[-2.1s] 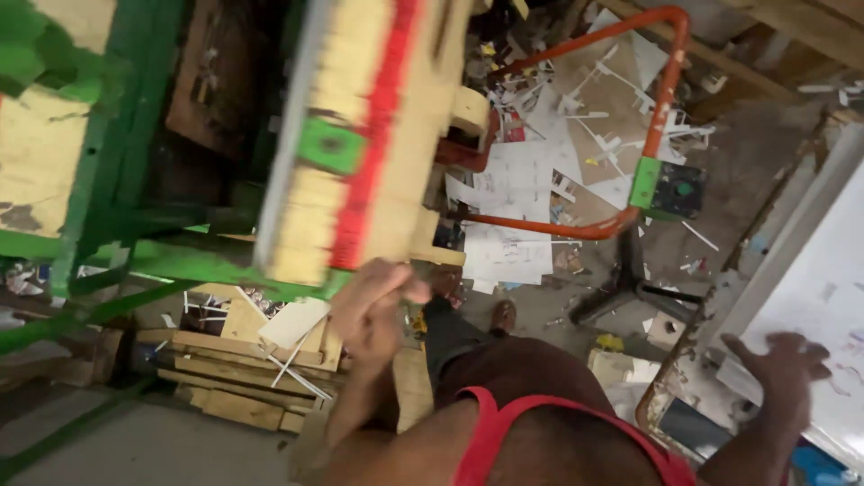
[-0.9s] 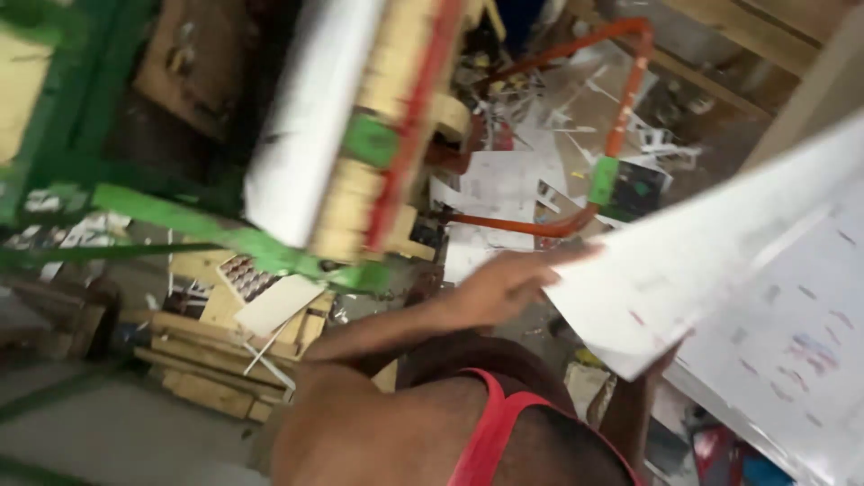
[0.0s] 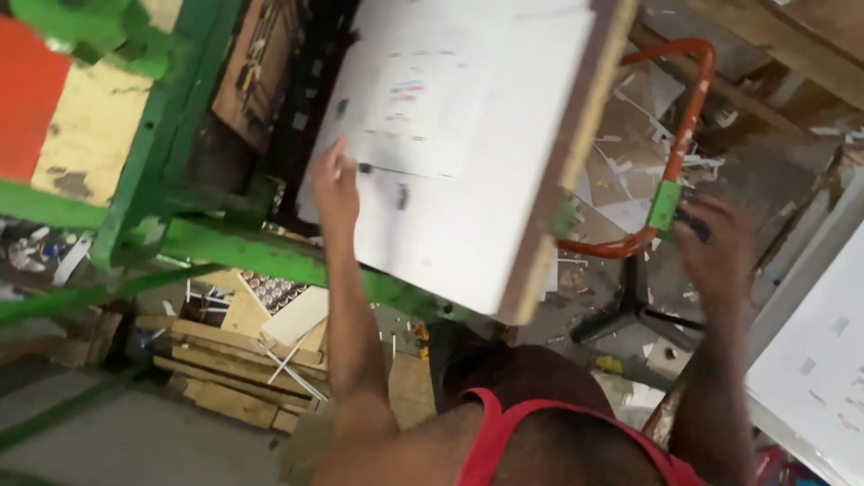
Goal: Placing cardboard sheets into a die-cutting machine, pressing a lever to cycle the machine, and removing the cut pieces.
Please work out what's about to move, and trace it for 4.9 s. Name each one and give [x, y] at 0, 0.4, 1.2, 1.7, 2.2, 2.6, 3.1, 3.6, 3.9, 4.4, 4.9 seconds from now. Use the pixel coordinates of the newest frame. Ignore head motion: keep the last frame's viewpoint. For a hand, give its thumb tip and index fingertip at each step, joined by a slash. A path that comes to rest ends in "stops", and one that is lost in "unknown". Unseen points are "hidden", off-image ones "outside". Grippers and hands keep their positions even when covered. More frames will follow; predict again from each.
printed white cardboard sheet: [817, 351] [835, 296] [856, 286] [729, 170] [481, 97] [396, 80] hidden hidden hidden hidden hidden
printed white cardboard sheet: hidden hidden [832, 349] [832, 349] [832, 349] [832, 349] outside outside [827, 304] [515, 100] [395, 69]
left hand: [351, 162]/[345, 143] [565, 247]/[578, 238] [665, 279]/[672, 263] [535, 203]/[543, 167] [368, 136]/[371, 125] [416, 258]/[437, 255] [685, 315]/[692, 314] [689, 285]/[693, 284] [718, 275]/[741, 241] [412, 151]/[413, 128] [364, 196]/[370, 179]
right hand: [678, 232]/[693, 214] [722, 373]/[750, 380] [753, 408]/[776, 406] [717, 246]/[733, 208] [557, 124]/[564, 113] [736, 316]/[785, 314] [756, 367]/[767, 369] [810, 426]/[821, 425] [793, 352]/[780, 339] [583, 127]/[602, 102] [722, 282]/[753, 277]

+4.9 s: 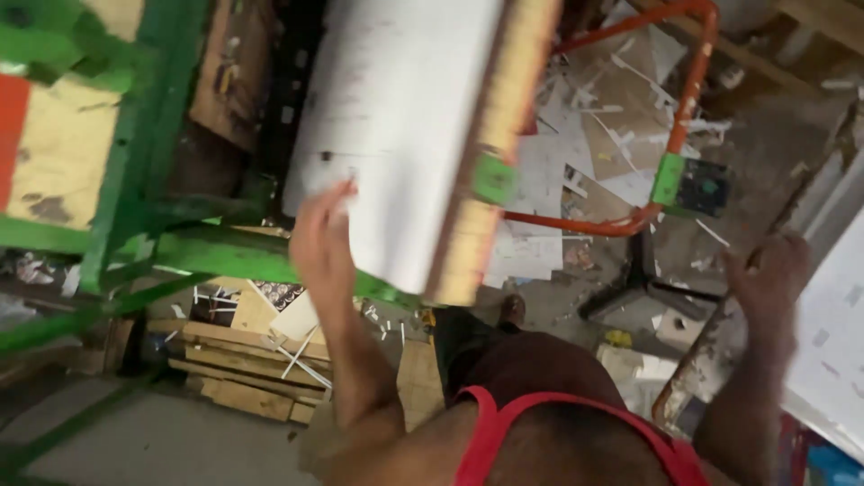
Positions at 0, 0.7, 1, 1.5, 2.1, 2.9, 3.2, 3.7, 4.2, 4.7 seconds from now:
printed white cardboard sheet: [830, 331] outside outside [857, 270] [464, 95] hidden hidden hidden hidden hidden
printed white cardboard sheet: hidden hidden hidden [842, 308] [842, 308] [842, 308] outside [794, 264] [542, 104] [443, 56]
left hand: [340, 204]/[345, 187] [733, 346]/[735, 344] [759, 339]/[749, 343] [660, 262]/[673, 214] [360, 165]/[363, 144] [642, 276]/[645, 270] [802, 382]/[805, 386] [749, 295]/[754, 261] [439, 171]/[436, 149] [392, 192]/[392, 173]
right hand: [715, 258]/[747, 251] [743, 345]/[758, 348] [833, 413]/[850, 410] [806, 326]/[781, 288] [539, 158]/[542, 129] [758, 349]/[779, 348] [802, 367]/[806, 368] [793, 383]/[818, 375] [615, 130]/[641, 100] [698, 216]/[710, 198]

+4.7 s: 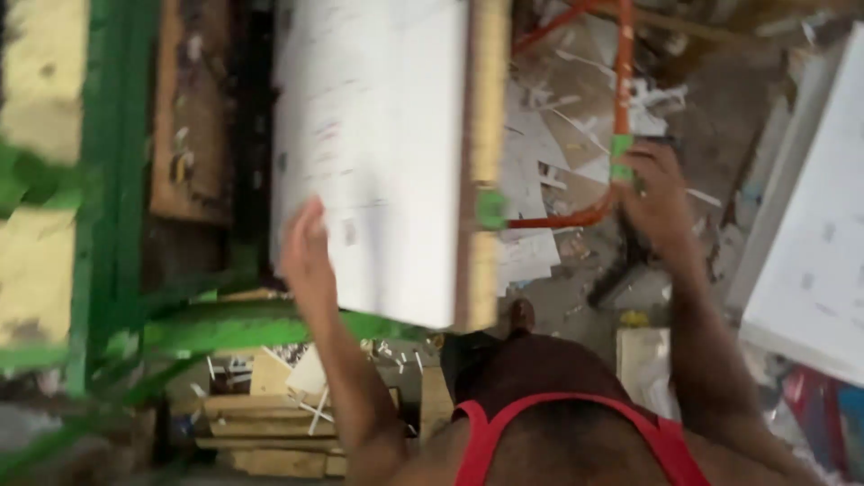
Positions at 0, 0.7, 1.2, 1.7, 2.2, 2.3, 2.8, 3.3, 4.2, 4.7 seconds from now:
printed white cardboard sheet: [817, 243] outside outside [605, 156] [388, 132] [360, 133] hidden hidden hidden hidden
printed white cardboard sheet: hidden hidden [837, 258] [837, 258] [837, 258] [837, 258] [837, 258] outside [543, 134] [363, 138]
left hand: [323, 226]/[322, 208] [720, 293]/[727, 290] [702, 254]/[706, 246] [496, 228]/[475, 194] [315, 212]/[310, 197] [301, 219]/[290, 206] [545, 250]/[555, 240] [770, 351]/[757, 355] [440, 206]/[436, 174] [302, 229]/[297, 213]
right hand: [622, 180]/[627, 160] [764, 305]/[781, 304] [822, 347]/[844, 342] [700, 213]/[695, 181] [481, 159]/[479, 146] [504, 174]/[494, 150] [745, 303]/[788, 294] [761, 310]/[793, 299] [630, 181]/[649, 147] [508, 166]/[500, 139]

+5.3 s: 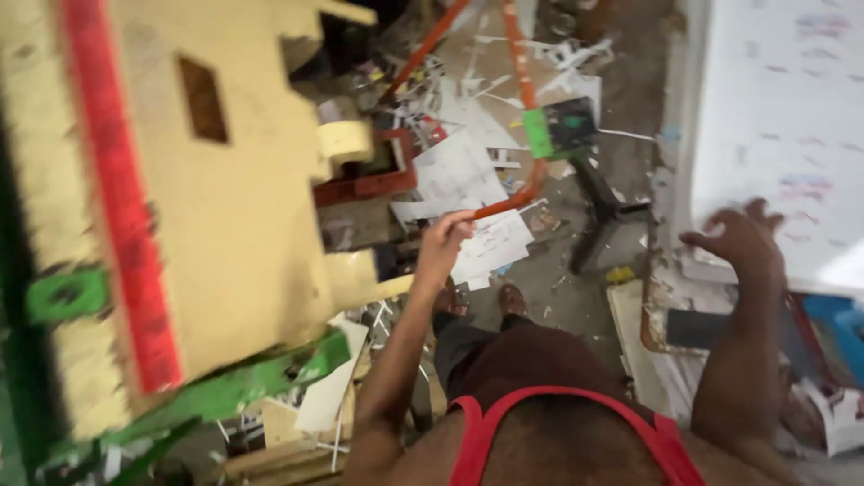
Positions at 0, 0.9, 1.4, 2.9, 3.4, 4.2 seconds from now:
printed white cardboard sheet: [790, 142] [693, 148] [364, 152] hidden hidden hidden
printed white cardboard sheet: hidden [779, 157] [779, 157] [760, 152] [608, 206] [303, 165]
left hand: [465, 225]/[473, 216] [568, 218]/[564, 184] [325, 223]/[301, 207] [709, 254]/[711, 254] [537, 261]/[528, 213] [258, 276]/[247, 267]
right hand: [682, 240]/[708, 224] [692, 256]/[720, 235] [453, 126]/[473, 87] [739, 252]/[745, 243] [687, 236]/[685, 219] [425, 180]/[409, 151]

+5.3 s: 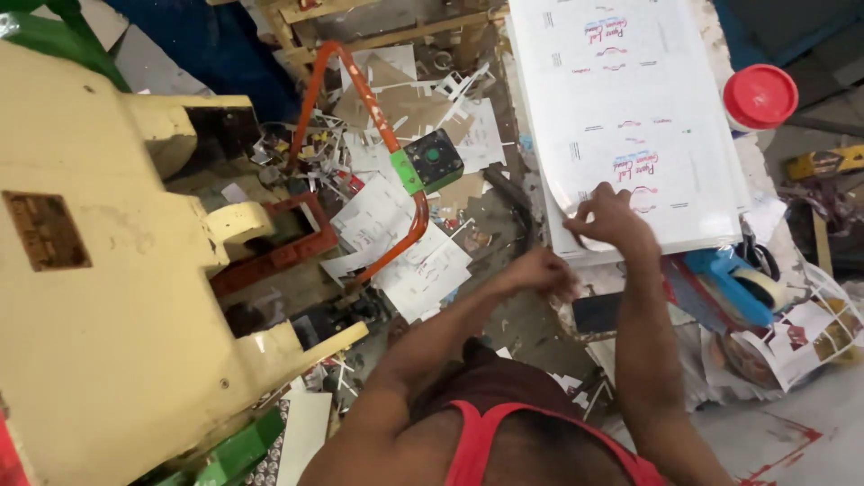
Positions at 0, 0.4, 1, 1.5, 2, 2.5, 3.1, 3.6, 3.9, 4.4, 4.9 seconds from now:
printed white cardboard sheet: [628, 121] [570, 159] [230, 222] [28, 326] hidden hidden hidden hidden hidden hidden hidden
printed white cardboard sheet: hidden [548, 188] [548, 188] [548, 188] [636, 128] [654, 132] [294, 210] [205, 256] [2, 347] hidden hidden
printed white cardboard sheet: hidden hidden hidden hidden hidden hidden [565, 184] [565, 184] [565, 184] [625, 138] [573, 143]
left hand: [579, 281]/[579, 288] [525, 242]/[520, 201] [239, 320]/[225, 304] [200, 393]/[215, 375] [510, 269]/[520, 262] [564, 240]/[572, 236] [276, 299]/[252, 276] [203, 357]/[194, 347] [116, 452]/[133, 426] [480, 265]/[490, 256] [482, 249]/[488, 241]
right hand: [569, 230]/[585, 224] [639, 236]/[636, 207] [334, 205]/[330, 178] [437, 215]/[439, 197] [578, 239]/[598, 228] [620, 241]/[630, 229] [415, 216]/[419, 189] [292, 252]/[276, 237] [517, 219]/[541, 195] [584, 249]/[600, 238] [606, 278]/[616, 266]

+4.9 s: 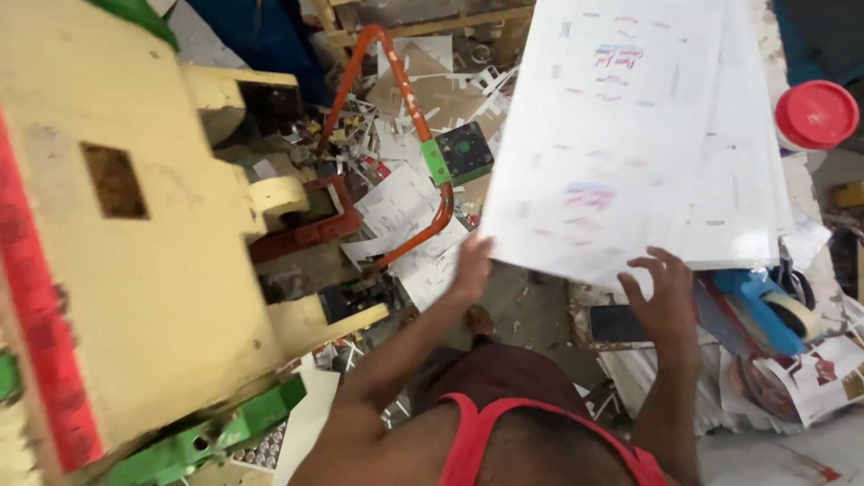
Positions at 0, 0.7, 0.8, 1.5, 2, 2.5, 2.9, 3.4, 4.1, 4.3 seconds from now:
printed white cardboard sheet: [601, 135] [246, 218] [229, 226] hidden hidden hidden hidden hidden hidden hidden
printed white cardboard sheet: [736, 162] [736, 162] [736, 162] [736, 162] [693, 133] [670, 128] [540, 162] [284, 201] hidden hidden
left hand: [499, 240]/[506, 234] [247, 294]/[227, 278] [243, 315]/[231, 294] [247, 373]/[254, 355] [564, 263]/[574, 259] [620, 245]/[621, 234] [427, 278]/[413, 233] [235, 307]/[233, 301] [372, 315]/[442, 312] [465, 227]/[486, 204]
right hand: [623, 276]/[634, 264] [361, 176]/[360, 147] [335, 190]/[328, 163] [592, 233]/[624, 208] [614, 238]/[633, 224] [632, 227]/[635, 217] [588, 223]/[576, 207] [324, 207]/[327, 189] [443, 356]/[447, 361] [537, 238]/[546, 230]

